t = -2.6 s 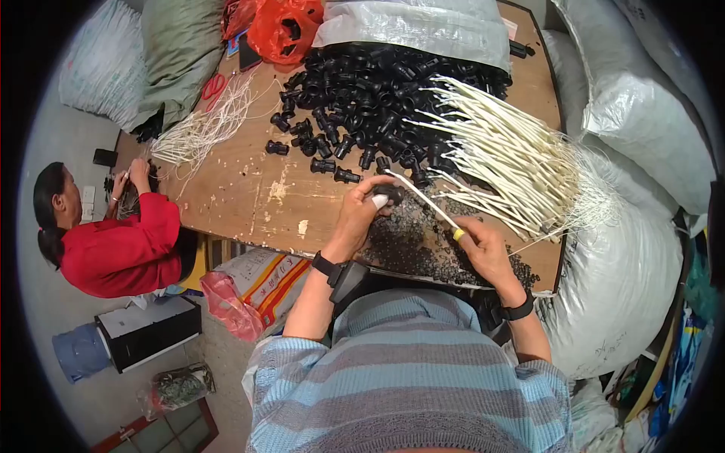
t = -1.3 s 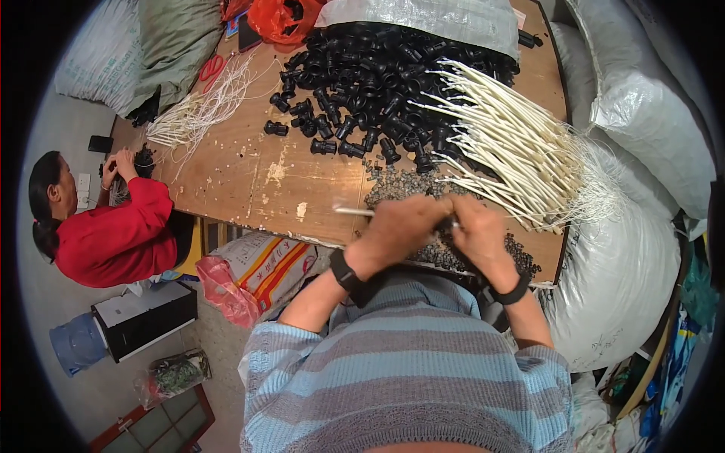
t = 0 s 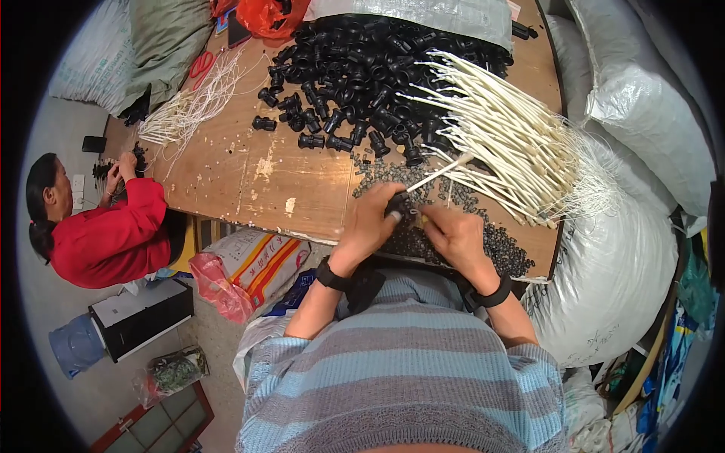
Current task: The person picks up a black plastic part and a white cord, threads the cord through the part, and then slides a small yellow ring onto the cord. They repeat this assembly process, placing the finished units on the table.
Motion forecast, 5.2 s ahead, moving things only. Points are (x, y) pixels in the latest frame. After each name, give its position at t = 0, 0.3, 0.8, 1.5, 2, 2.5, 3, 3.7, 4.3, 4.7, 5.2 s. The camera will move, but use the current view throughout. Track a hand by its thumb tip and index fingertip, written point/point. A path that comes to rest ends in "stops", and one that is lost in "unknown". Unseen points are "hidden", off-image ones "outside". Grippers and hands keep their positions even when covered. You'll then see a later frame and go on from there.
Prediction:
black plastic socket part: (397, 204) (401, 207) (404, 222) (412, 219) (410, 220) (412, 217) (407, 211) (391, 199) (404, 204) (406, 209) (405, 222)
white sleeved cord: (403, 195) (400, 203) (405, 224) (413, 220) (405, 221) (405, 219) (405, 213) (393, 197) (404, 203) (402, 206) (405, 222)
left hand: (398, 215)/(403, 196) (381, 216)/(399, 195) (393, 232)/(413, 204) (369, 198)/(381, 184) (344, 184)/(346, 170) (404, 206)/(420, 183) (403, 208)/(408, 194) (391, 208)/(397, 188) (398, 212)/(407, 191) (390, 218)/(405, 197) (396, 231)/(413, 191)
right hand: (426, 222)/(422, 210) (428, 215)/(423, 201) (417, 230)/(413, 214) (423, 220)/(417, 211) (422, 213)/(417, 212) (412, 209)/(410, 207) (415, 209)/(410, 207) (443, 204)/(437, 195) (425, 221)/(424, 211) (429, 213)/(428, 203) (421, 223)/(415, 210)

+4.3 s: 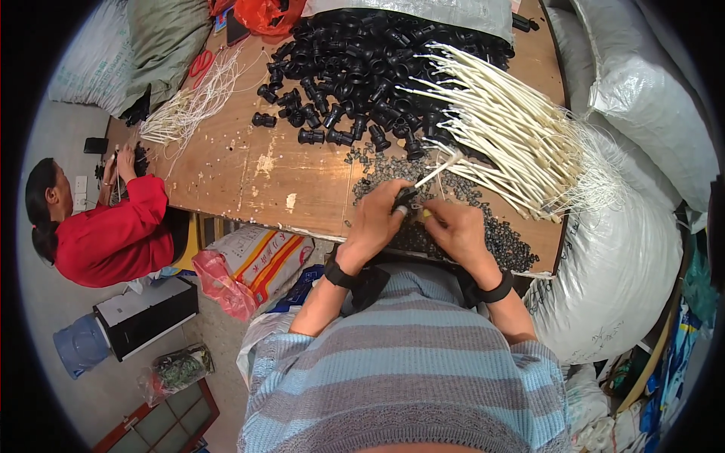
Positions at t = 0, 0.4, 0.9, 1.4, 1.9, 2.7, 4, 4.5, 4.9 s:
black plastic socket part: (404, 198) (406, 203) (406, 216) (404, 208) (405, 216) (413, 195) (401, 186) (398, 194) (408, 202)
white sleeved cord: (404, 197) (403, 201) (406, 216) (410, 208) (402, 216) (401, 200) (404, 184) (395, 194) (399, 203)
left hand: (399, 207)/(407, 185) (391, 212)/(406, 191) (397, 226)/(414, 185) (399, 209)/(406, 198) (397, 216)/(404, 213) (407, 193)/(418, 173) (406, 199)/(408, 185) (381, 204)/(395, 186) (389, 208)/(403, 193)
right hand: (426, 216)/(424, 205) (430, 207)/(428, 197) (422, 217)/(415, 204) (423, 215)/(421, 208) (413, 220)/(406, 208) (415, 196)/(409, 192) (425, 197)/(420, 192) (430, 202)/(430, 194) (423, 206)/(421, 199)

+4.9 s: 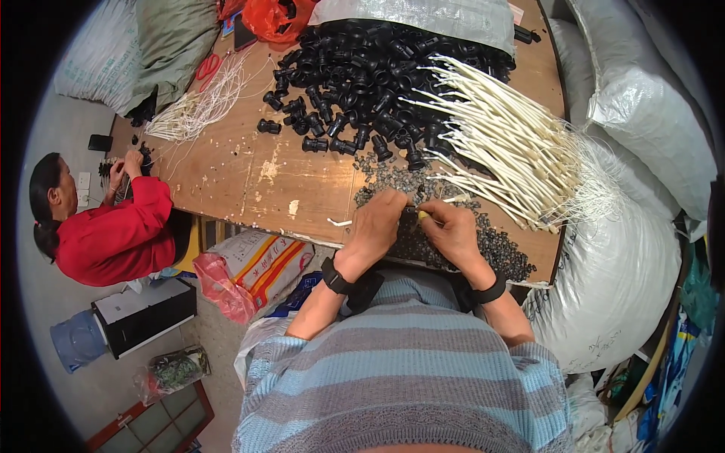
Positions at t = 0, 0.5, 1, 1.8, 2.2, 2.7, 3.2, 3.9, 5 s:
black plastic socket part: (409, 212) (407, 218) (413, 224) (419, 218) (411, 210) (412, 221) (412, 217) (363, 201) (266, 167)
white sleeved cord: (400, 212) (410, 219) (406, 227) (415, 217) (417, 210) (407, 214) (398, 215) (363, 201) (261, 200)
black plastic socket part: (315, 144) (315, 144) (315, 144) (315, 144) (315, 144) (315, 144) (315, 144) (315, 144) (372, 182)
left hand: (390, 216)/(404, 202) (401, 225)/(416, 193) (376, 192)/(377, 182) (410, 213)/(430, 201) (408, 211)/(414, 198) (408, 220)/(420, 190) (403, 222)/(415, 202) (356, 207)/(361, 188) (369, 194)/(377, 172)
right hand: (423, 215)/(422, 208) (422, 229)/(415, 214) (425, 218)/(421, 211) (424, 210)/(419, 205) (420, 212)/(422, 208) (428, 220)/(427, 212) (427, 226)/(423, 209) (439, 203)/(439, 196) (469, 206)/(461, 193)

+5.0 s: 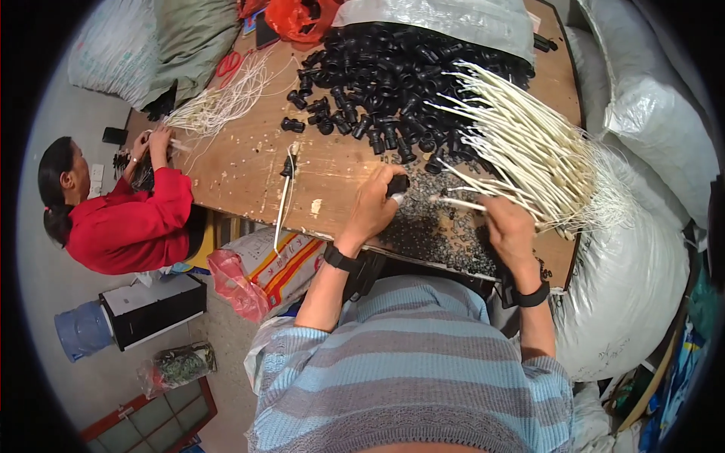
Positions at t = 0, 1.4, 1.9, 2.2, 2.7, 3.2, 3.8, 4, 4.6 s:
black plastic socket part: (398, 185) (441, 227) (409, 202) (413, 205) (420, 220) (415, 223) (427, 225) (428, 227) (429, 211)
white sleeved cord: (498, 211) (417, 220) (401, 209) (390, 214) (399, 223) (398, 229) (407, 233) (409, 233) (416, 206)
left hand: (393, 196)/(401, 174) (434, 226)/(443, 209) (416, 211)/(416, 198) (398, 214)/(414, 193) (408, 226)/(428, 206) (409, 223)/(415, 218) (357, 200)/(359, 187) (365, 195)/(369, 183) (426, 211)/(431, 200)
right hand: (490, 212)/(483, 199) (468, 213)/(468, 205) (429, 225)/(432, 213) (444, 214)/(438, 203) (433, 225)/(426, 210) (427, 227)/(422, 218) (438, 217)/(435, 216) (439, 219)/(436, 217) (436, 211)/(435, 203)

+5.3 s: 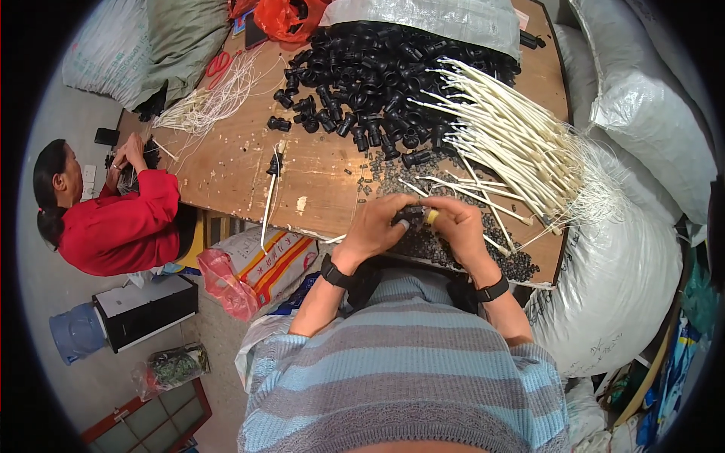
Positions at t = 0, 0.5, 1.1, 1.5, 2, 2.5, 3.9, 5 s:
black plastic socket part: (409, 215) (405, 224) (413, 227) (419, 242) (409, 218) (285, 173) stops
white sleeved cord: (391, 224) (379, 233) (379, 233) (365, 239) (364, 227) (287, 209) stops
black plastic socket part: (360, 138) (360, 138) (360, 138) (360, 138) (360, 138) (360, 138) (399, 203) (392, 201)
white sleeved cord: (457, 219) (457, 219) (457, 219) (457, 219) (457, 219) (451, 214) (445, 214) (373, 209)
left hand: (403, 223)/(416, 200) (404, 226)/(410, 213) (406, 236)/(414, 219) (407, 249)/(418, 234) (392, 222)/(399, 211) (346, 167)/(347, 141) (393, 203)/(403, 189) (384, 211)/(393, 194)
right hand: (430, 216)/(425, 203) (427, 224)/(418, 213) (428, 230)/(425, 216) (428, 250)/(436, 245) (422, 227)/(428, 223) (442, 223)/(448, 217) (469, 217)/(472, 194) (419, 222)/(417, 212)

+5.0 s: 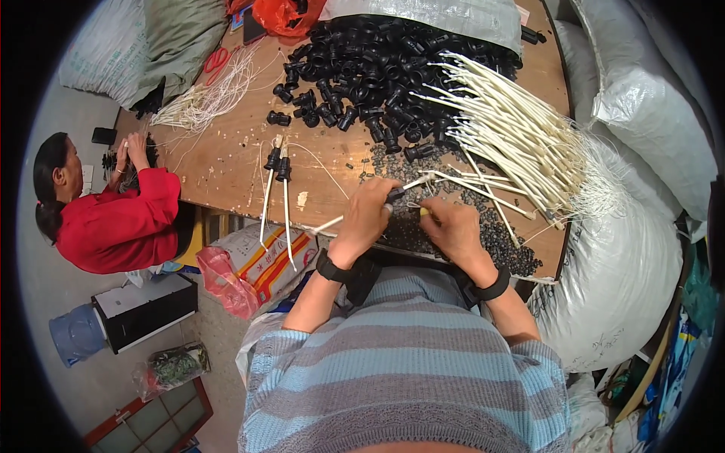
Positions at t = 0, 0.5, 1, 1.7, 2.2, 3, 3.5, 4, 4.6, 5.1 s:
black plastic socket part: (394, 195) (407, 206) (406, 210) (422, 213) (425, 214) (426, 208) (419, 199) (414, 202) (418, 205) (423, 217)
white sleeved cord: (376, 203) (378, 210) (389, 209) (409, 220) (409, 221) (410, 216) (399, 211) (397, 213) (388, 211) (371, 217)
left hand: (386, 205)/(395, 188) (385, 212)/(405, 194) (397, 213)/(407, 198) (356, 162)/(365, 150) (341, 169)/(346, 152) (359, 173)/(364, 163) (421, 194)/(423, 178) (411, 196)/(412, 194) (412, 212)/(424, 193) (410, 226)/(421, 212)
right hand: (422, 217)/(420, 206) (423, 211)/(421, 204) (420, 215)/(416, 202) (436, 205)/(434, 200) (436, 206)/(434, 202) (437, 202)/(434, 202) (430, 196)/(425, 195) (426, 206)/(426, 200) (445, 219)/(436, 200) (427, 224)/(436, 221)

